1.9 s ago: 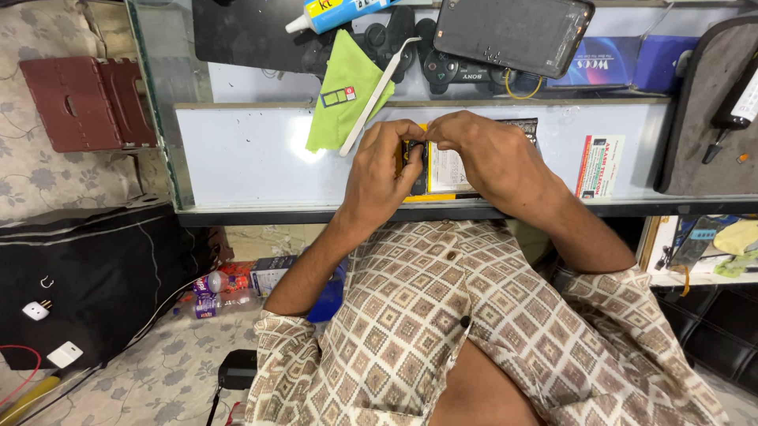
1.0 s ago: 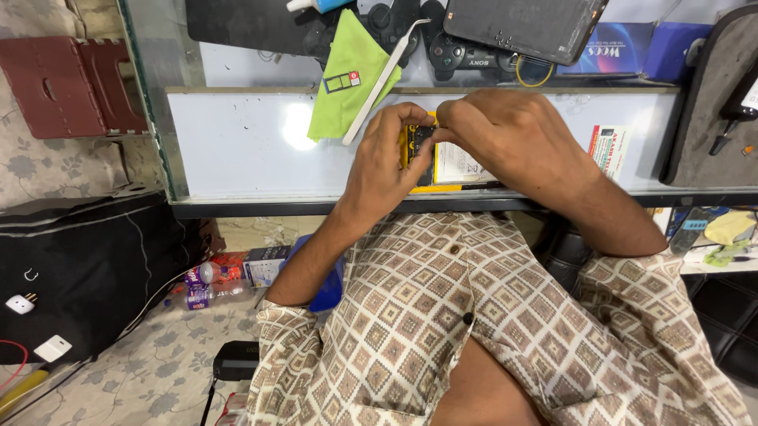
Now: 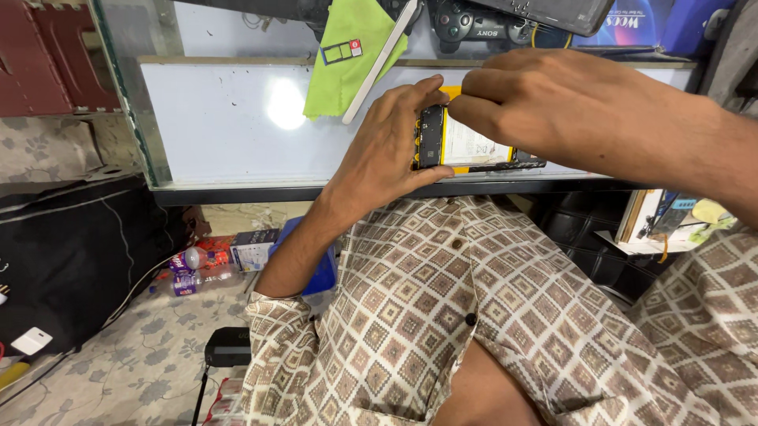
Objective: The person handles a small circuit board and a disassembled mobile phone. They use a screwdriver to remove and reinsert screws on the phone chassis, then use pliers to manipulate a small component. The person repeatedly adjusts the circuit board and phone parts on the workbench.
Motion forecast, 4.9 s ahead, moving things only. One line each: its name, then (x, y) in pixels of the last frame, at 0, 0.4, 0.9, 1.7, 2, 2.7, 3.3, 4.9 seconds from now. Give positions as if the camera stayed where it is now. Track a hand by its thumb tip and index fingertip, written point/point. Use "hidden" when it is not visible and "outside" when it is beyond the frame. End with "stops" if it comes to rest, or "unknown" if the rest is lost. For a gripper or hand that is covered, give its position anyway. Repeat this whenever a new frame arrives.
gold precision screwdriver: (450, 104) (446, 104) (441, 104) (447, 104) (449, 105) hidden hidden (538, 29)
right hand: (509, 128)/(467, 98) (496, 99)/(467, 84) (481, 106)/(483, 91) (491, 126)/(461, 103) (505, 112)/(475, 91) (495, 102)/(473, 89) (498, 98)/(467, 88) (541, 53)/(562, 39)

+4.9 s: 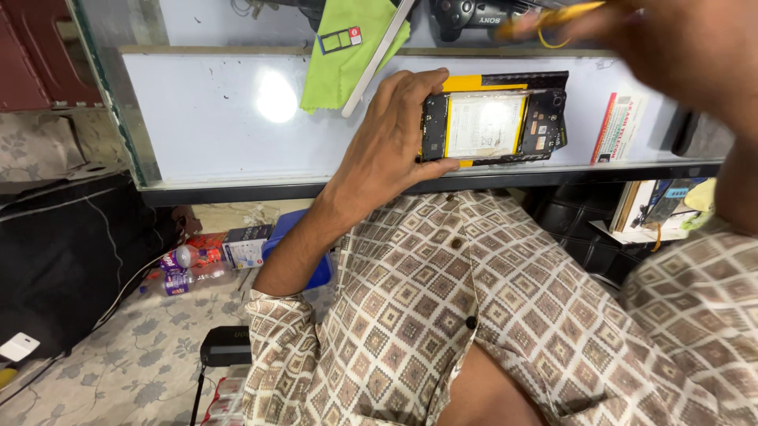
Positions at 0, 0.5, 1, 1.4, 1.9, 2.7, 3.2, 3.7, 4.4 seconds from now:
gold precision screwdriver: (557, 17) (518, 47) (485, 73) (461, 92) (464, 106) (480, 74) (523, 139) (498, 122) (462, 119)
left hand: (455, 169)/(442, 72) (457, 162)/(441, 77) (457, 161)/(439, 72) (454, 163)/(436, 69) (453, 163)/(433, 68) (453, 164)/(429, 72) (448, 166)/(434, 109) stops

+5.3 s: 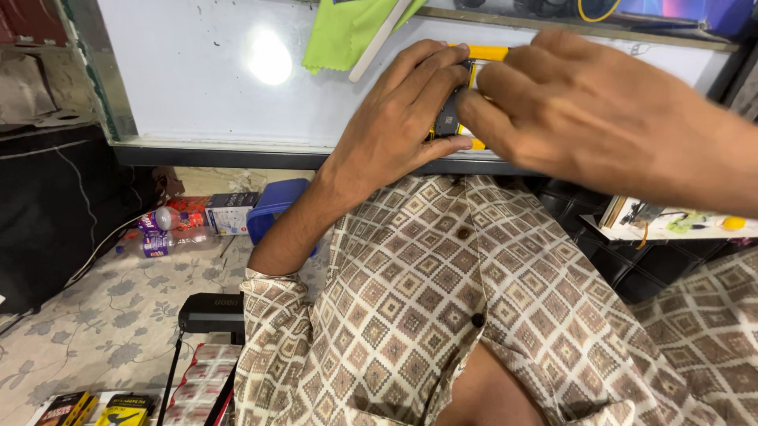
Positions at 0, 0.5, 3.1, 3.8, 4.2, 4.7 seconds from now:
gold precision screwdriver: hidden hidden hidden outside (601, 99) (553, 94)
left hand: (465, 148)/(462, 76) (465, 147)/(464, 70) (471, 144)/(465, 70) (488, 160)/(481, 71) (506, 161)/(532, 138) (453, 99)/(452, 82)
right hand: (516, 98)/(495, 87) (531, 91)/(529, 83) unknown

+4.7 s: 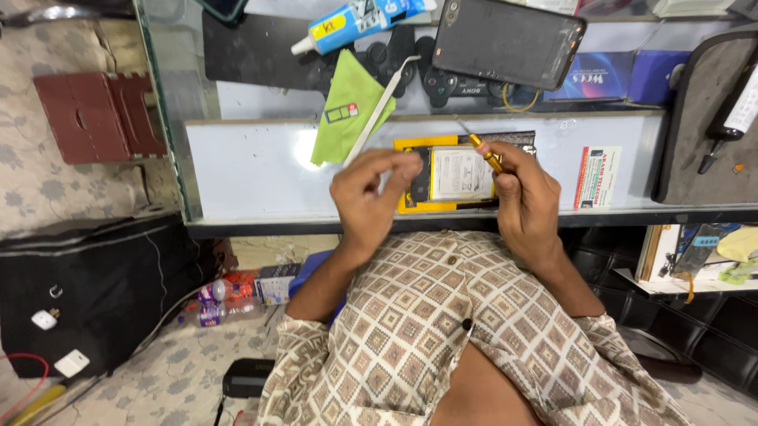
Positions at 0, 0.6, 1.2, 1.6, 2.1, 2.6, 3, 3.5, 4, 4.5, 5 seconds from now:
gold precision screwdriver: (493, 160) (486, 183) (481, 171) (463, 167) (441, 161) (422, 157) (425, 154) hidden hidden hidden (575, 156)
left hand: (415, 169)/(413, 158) (418, 167)/(427, 160) (406, 170)/(414, 161) (417, 186)/(409, 159) (425, 193)/(408, 157) (435, 204)/(400, 142) (436, 208)/(401, 138) (428, 213)/(399, 126) (427, 216)/(400, 123) (426, 213)/(399, 121) (459, 114)/(461, 91)
right hand: (499, 176)/(498, 160) (508, 181)/(506, 186) (462, 171)/(486, 162) (440, 164)/(423, 169) (431, 170)/(411, 174) (411, 167)/(420, 153) (414, 164)/(420, 150) (419, 174)/(425, 159) (416, 182)/(421, 168) (422, 177)/(401, 154) (539, 147)/(616, 137)

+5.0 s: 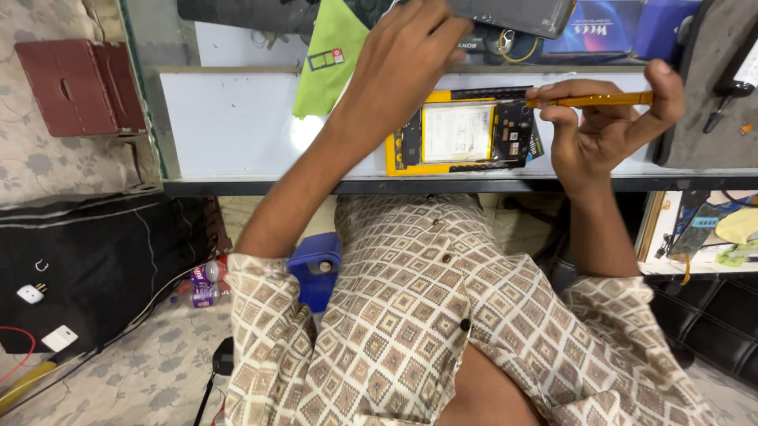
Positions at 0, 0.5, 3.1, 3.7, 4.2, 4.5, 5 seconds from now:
gold precision screwdriver: (586, 101) (597, 103) (571, 101) (521, 109) (518, 111) (501, 99) (447, 102)
left hand: (459, 57)/(462, 29) (464, 10)/(457, 12) (445, 8)/(434, 17) (428, 95)/(438, 91) (429, 97)/(441, 91) (432, 104)/(431, 94) (424, 121)/(422, 109)
right hand: (546, 94)/(635, 72) (556, 96)/(649, 76) (535, 93)/(611, 85) (497, 101)/(562, 107) (491, 103)/(557, 110) (484, 94)/(528, 94) (463, 94)/(456, 93)

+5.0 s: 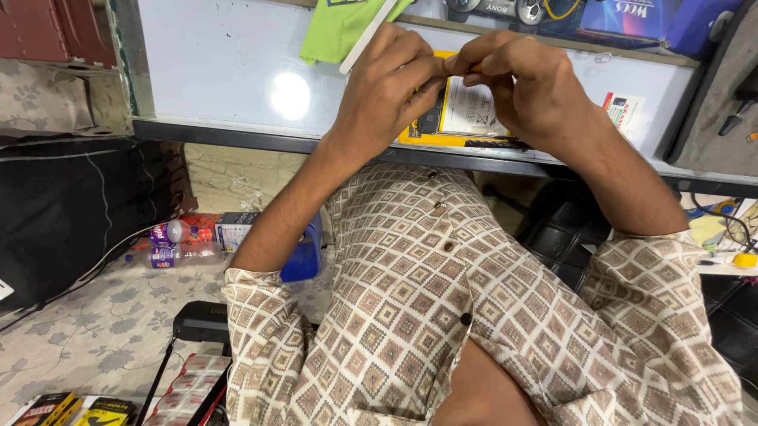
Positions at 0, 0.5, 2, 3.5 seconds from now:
gold precision screwdriver: (471, 69) hidden (448, 74) (459, 69)
left hand: (439, 88)/(439, 73) (426, 89)/(434, 77) (451, 149)/(441, 19) (458, 145)/(443, 14)
right hand: (488, 61)/(487, 58) (489, 64)/(484, 60) (473, 85)/(457, 50) (513, 75)/(517, 63)

